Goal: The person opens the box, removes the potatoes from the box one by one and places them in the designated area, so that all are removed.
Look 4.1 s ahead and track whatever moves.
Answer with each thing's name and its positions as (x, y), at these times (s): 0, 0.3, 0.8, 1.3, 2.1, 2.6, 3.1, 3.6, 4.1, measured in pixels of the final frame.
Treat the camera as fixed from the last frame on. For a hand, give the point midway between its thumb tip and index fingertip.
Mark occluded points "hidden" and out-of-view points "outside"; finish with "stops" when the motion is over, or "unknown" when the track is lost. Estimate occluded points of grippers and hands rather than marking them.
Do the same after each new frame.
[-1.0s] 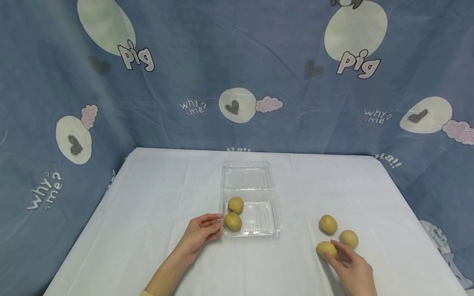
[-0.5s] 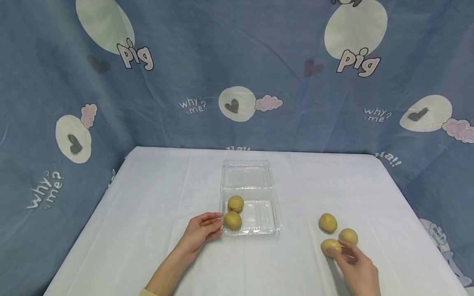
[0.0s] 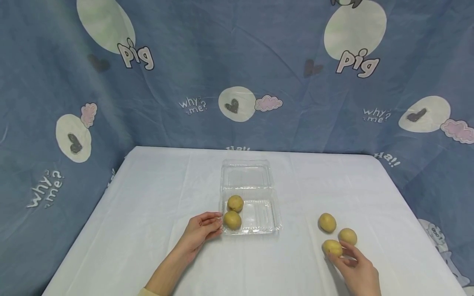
right hand: (326, 246) (328, 244) (331, 247) (335, 261) (318, 260) (308, 254) (302, 249) (298, 242) (290, 235)

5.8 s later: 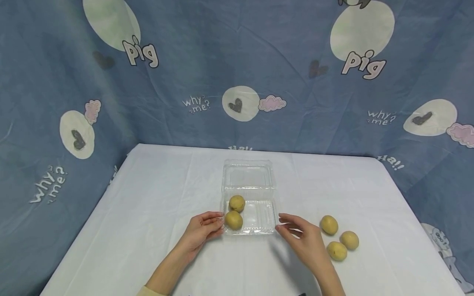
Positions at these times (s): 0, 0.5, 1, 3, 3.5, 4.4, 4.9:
right hand: (270, 221) (264, 219) (258, 216) (246, 208) (243, 206) (237, 201) (234, 200)

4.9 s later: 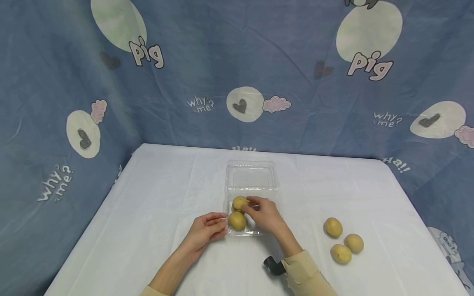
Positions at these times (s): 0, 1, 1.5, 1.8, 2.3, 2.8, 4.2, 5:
oval yellow potato: (240, 205) (237, 205) (237, 207) (237, 208) (240, 208) (243, 207) (251, 213) (253, 217)
right hand: (237, 201) (232, 203) (231, 205) (230, 204) (230, 203) (234, 202) (242, 208) (245, 212)

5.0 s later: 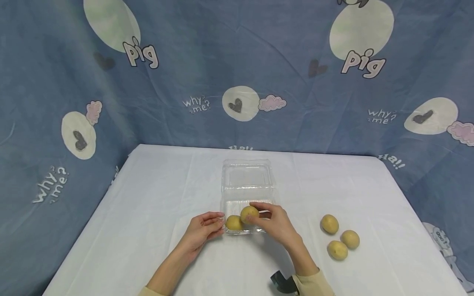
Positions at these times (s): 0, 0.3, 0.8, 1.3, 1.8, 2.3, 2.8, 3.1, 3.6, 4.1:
oval yellow potato: (250, 215) (251, 218) (253, 220) (256, 221) (260, 223) (263, 225) (268, 228) (270, 229) (274, 230) (278, 232)
right hand: (241, 210) (244, 213) (245, 215) (248, 216) (251, 219) (254, 220) (260, 222) (262, 224) (265, 225) (270, 227)

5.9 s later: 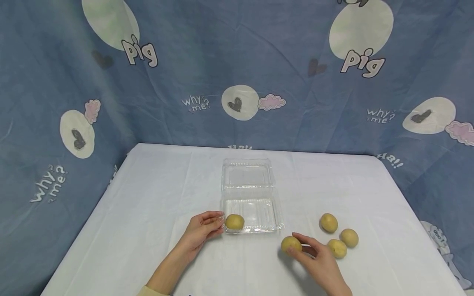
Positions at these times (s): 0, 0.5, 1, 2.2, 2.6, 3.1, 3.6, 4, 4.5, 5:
oval yellow potato: (291, 246) (294, 252) (299, 257) (316, 266) (328, 270) (333, 269) (336, 268) (343, 269) (353, 264) (359, 258)
right hand: (283, 239) (286, 245) (290, 250) (308, 258) (319, 261) (323, 262) (327, 261) (334, 262) (346, 258) (354, 250)

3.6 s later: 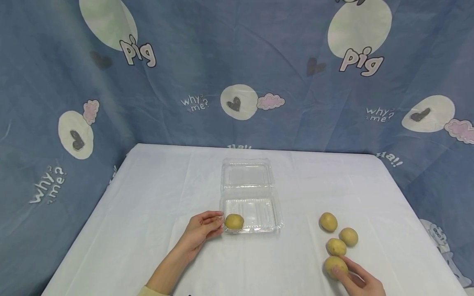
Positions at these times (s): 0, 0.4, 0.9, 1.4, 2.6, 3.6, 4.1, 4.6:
oval yellow potato: (335, 267) (342, 268) (353, 263) (358, 256) stops
right hand: (327, 260) (334, 261) (345, 256) (354, 249) (351, 249) (360, 256) unknown

